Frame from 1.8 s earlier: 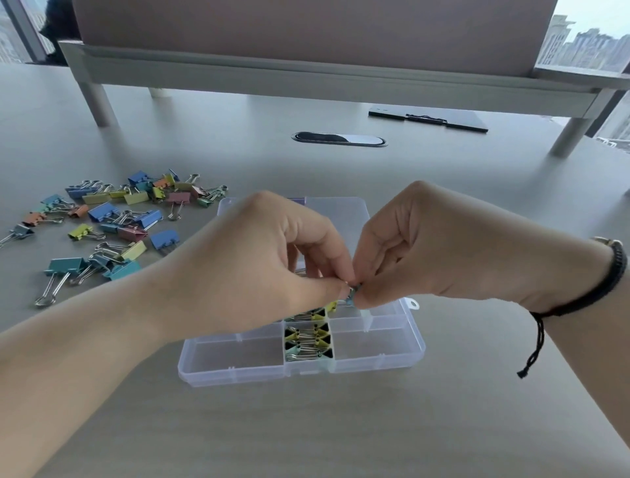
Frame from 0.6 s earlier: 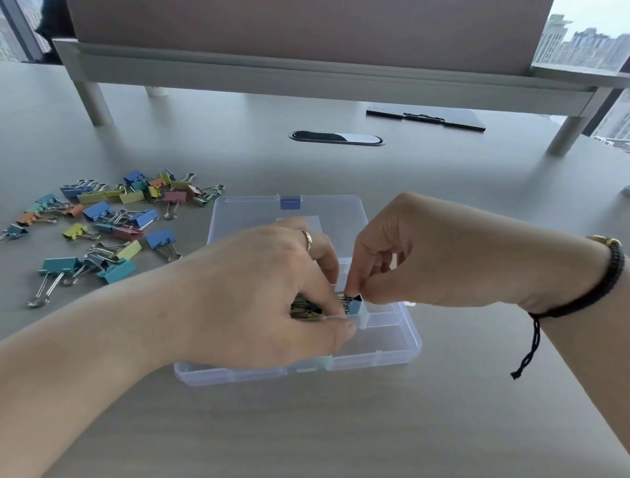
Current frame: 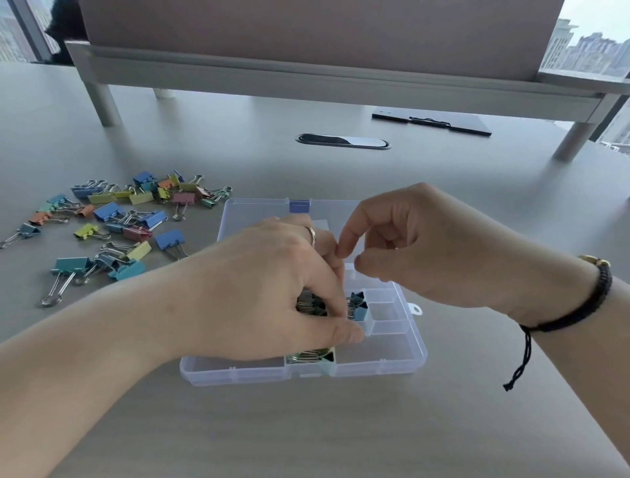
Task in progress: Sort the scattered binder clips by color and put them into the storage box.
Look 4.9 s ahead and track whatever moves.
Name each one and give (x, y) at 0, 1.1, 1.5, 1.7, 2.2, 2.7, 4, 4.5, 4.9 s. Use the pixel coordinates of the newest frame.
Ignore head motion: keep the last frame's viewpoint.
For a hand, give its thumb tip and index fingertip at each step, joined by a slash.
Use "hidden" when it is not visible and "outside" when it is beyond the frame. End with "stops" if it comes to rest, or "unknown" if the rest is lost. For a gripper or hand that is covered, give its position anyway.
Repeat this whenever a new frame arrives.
large teal binder clip: (71, 265) (71, 265) (36, 260) hidden hidden hidden outside stops
large teal binder clip: (129, 271) (129, 271) (129, 271) (129, 271) (129, 271) (129, 271) (145, 275) (148, 283) (148, 283)
large blue binder clip: (107, 212) (107, 212) (107, 212) (107, 212) (82, 220) outside outside stops
left hand: (372, 336)/(360, 324) (83, 288)/(77, 255) (71, 252)/(66, 220) (78, 232)/(93, 207) (59, 222)/(81, 206) (9, 173)/outside outside (24, 184)/(31, 199) (27, 203)/(25, 197)
right hand: (353, 258)/(341, 264) (138, 268)/(111, 244) (127, 226)/(125, 211) (105, 225)/(102, 208) (98, 219)/(106, 205) (5, 226)/(35, 200) (105, 262)/(118, 246) (89, 223)/(94, 212) (88, 202)/(66, 209)

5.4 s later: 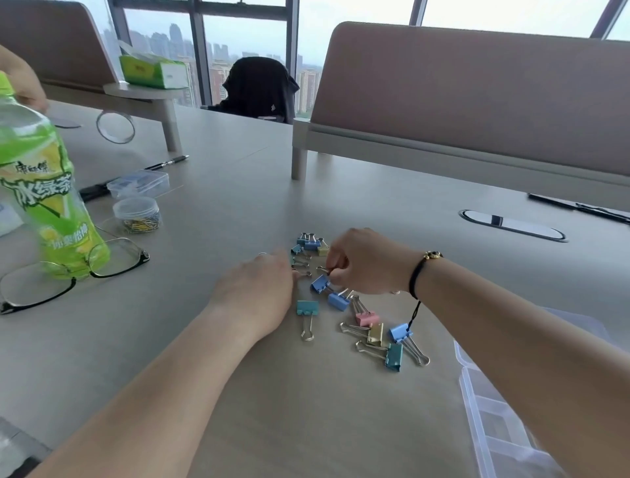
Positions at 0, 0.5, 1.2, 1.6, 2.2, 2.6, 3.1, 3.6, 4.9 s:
large teal binder clip: (307, 307) (320, 310) (331, 316) stops
handful of small colored binder clips: hidden hidden hidden hidden (305, 249) (272, 251) (269, 254) (272, 258) (268, 254)
left hand: (293, 266)/(279, 270) (323, 263)/(294, 245) (320, 266)/(308, 263) (324, 263)/(318, 259) (311, 228)/(285, 265) (274, 211)/(281, 235) (295, 231)/(266, 239) (308, 265)/(296, 271) (271, 219)/(281, 239)
right hand: (328, 270)/(327, 271) (329, 272)/(328, 274) (338, 269)/(337, 273) (340, 247)/(336, 255) (340, 245)/(333, 249) (297, 240)/(293, 237) (318, 278)/(329, 275) (321, 261)/(321, 251) (314, 279)/(307, 263)

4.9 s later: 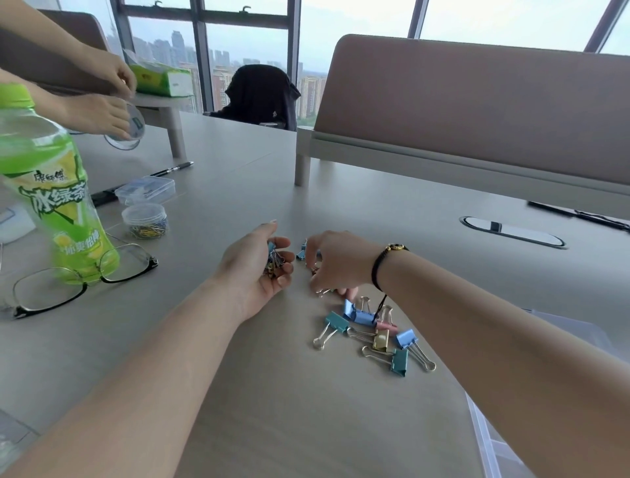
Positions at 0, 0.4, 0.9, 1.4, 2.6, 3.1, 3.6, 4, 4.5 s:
large yellow binder clip: hidden hidden (327, 257) (333, 258) (362, 300) stops
large pink binder clip: hidden hidden hidden hidden hidden hidden (399, 278) (399, 278) (402, 291)
handful of small colored binder clips: (275, 260) (270, 244) hidden hidden hidden (304, 251) (320, 259) (309, 256) (309, 259)
left hand: (277, 226)/(287, 245) (288, 233)/(289, 248) (308, 255)/(299, 258) (307, 268)/(304, 264) (300, 248)/(310, 247) (318, 249)/(335, 255) (337, 236)/(342, 246) (324, 233)/(329, 240) (320, 230)/(329, 242)
right hand: (319, 285)/(312, 269) (317, 273)/(318, 274) (332, 281)/(338, 282) (349, 259)/(354, 262) (341, 268)/(341, 269) (357, 253)/(357, 263) (373, 236)/(366, 230) (400, 265)/(398, 263) (412, 320)/(404, 297)

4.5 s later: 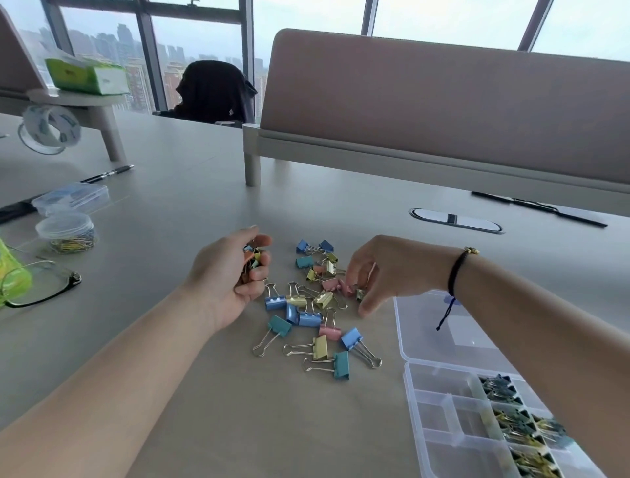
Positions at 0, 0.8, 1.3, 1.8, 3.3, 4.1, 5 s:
large pink binder clip: (346, 288) (348, 299) (343, 296) (354, 321) stops
handful of small colored binder clips: (250, 263) (261, 265) (263, 267) (264, 267) (266, 266) (239, 258) (261, 261)
left hand: (261, 231)/(270, 244) (273, 238)/(281, 250) (276, 239)/(285, 251) (277, 240)/(286, 252) (275, 231)/(288, 252) (251, 230)/(252, 242) (268, 231)/(289, 251)
right hand: (357, 316)/(350, 294) (365, 285)/(356, 285) (343, 300)/(339, 287) (348, 289)/(346, 278) (317, 252)/(323, 247) (309, 286)/(315, 270) (268, 220)/(271, 236)

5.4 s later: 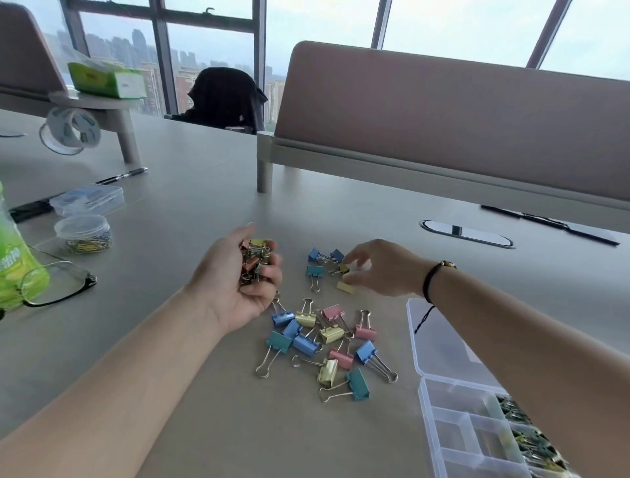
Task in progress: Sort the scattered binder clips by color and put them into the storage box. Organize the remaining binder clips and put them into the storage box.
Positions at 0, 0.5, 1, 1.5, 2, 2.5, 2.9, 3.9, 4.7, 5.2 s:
handful of small colored binder clips: (254, 261) (253, 262) (263, 263) (262, 266) (261, 263) (250, 261) (249, 259) (555, 360) (569, 360) (579, 373)
small yellow binder clip: hidden hidden hidden hidden hidden hidden hidden (582, 373) (599, 383) (611, 390)
left hand: (262, 232)/(273, 248) (260, 230)/(270, 249) (269, 240)/(283, 252) (268, 234)/(286, 252) (266, 238)/(283, 248) (257, 234)/(267, 244) (256, 232)/(266, 242) (613, 345)/(580, 344) outside/(579, 364) outside/(584, 375)
right hand: (342, 277)/(343, 268) (330, 285)/(330, 285) (330, 294)/(329, 288) (328, 268)/(336, 268) (338, 241)/(334, 227) (330, 272)/(319, 250) (329, 295)/(286, 285) (598, 394)/(609, 393) (585, 411)/(581, 402) (584, 419)/(589, 420)

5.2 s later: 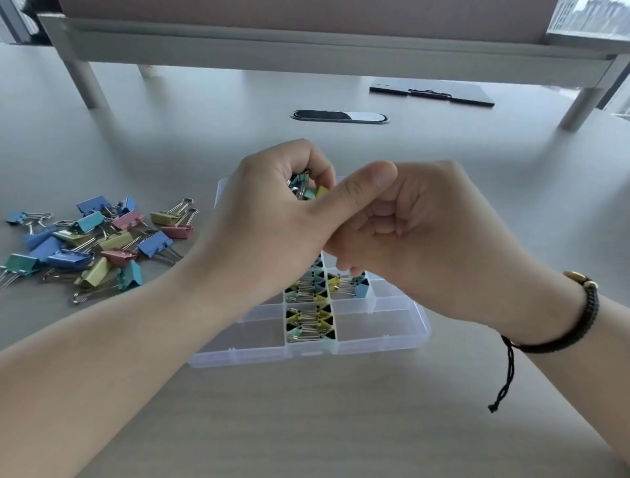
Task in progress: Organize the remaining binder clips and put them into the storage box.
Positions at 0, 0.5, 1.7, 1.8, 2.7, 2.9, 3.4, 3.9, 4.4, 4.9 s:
handful of small colored binder clips: (305, 187) (290, 199) (310, 249) (309, 248) (309, 246) (311, 247) (307, 230) (303, 195) (312, 212) (285, 185)
small yellow binder clip: (323, 193) (363, 212) (344, 292) (343, 293) (339, 298) stops
small binder clip with silver handles: hidden hidden hidden hidden hidden hidden hidden hidden (329, 216) (381, 163)
left hand: (400, 157)/(334, 195) (356, 160)/(313, 191) (366, 287)/(355, 279) (361, 286)/(346, 279) (351, 279)/(339, 270) (354, 280)/(345, 272) (368, 249)/(353, 259) (370, 155)/(340, 200) (368, 179)/(342, 213) (345, 204)/(334, 213)
right hand: (333, 241)/(336, 240) (361, 212)/(362, 207) (350, 293)/(356, 283) (338, 294)/(355, 286) (378, 297)/(355, 308) (372, 297)/(342, 305) (355, 305)/(336, 310) (314, 240)/(335, 220) (340, 214)/(346, 221) (386, 166)/(399, 165)

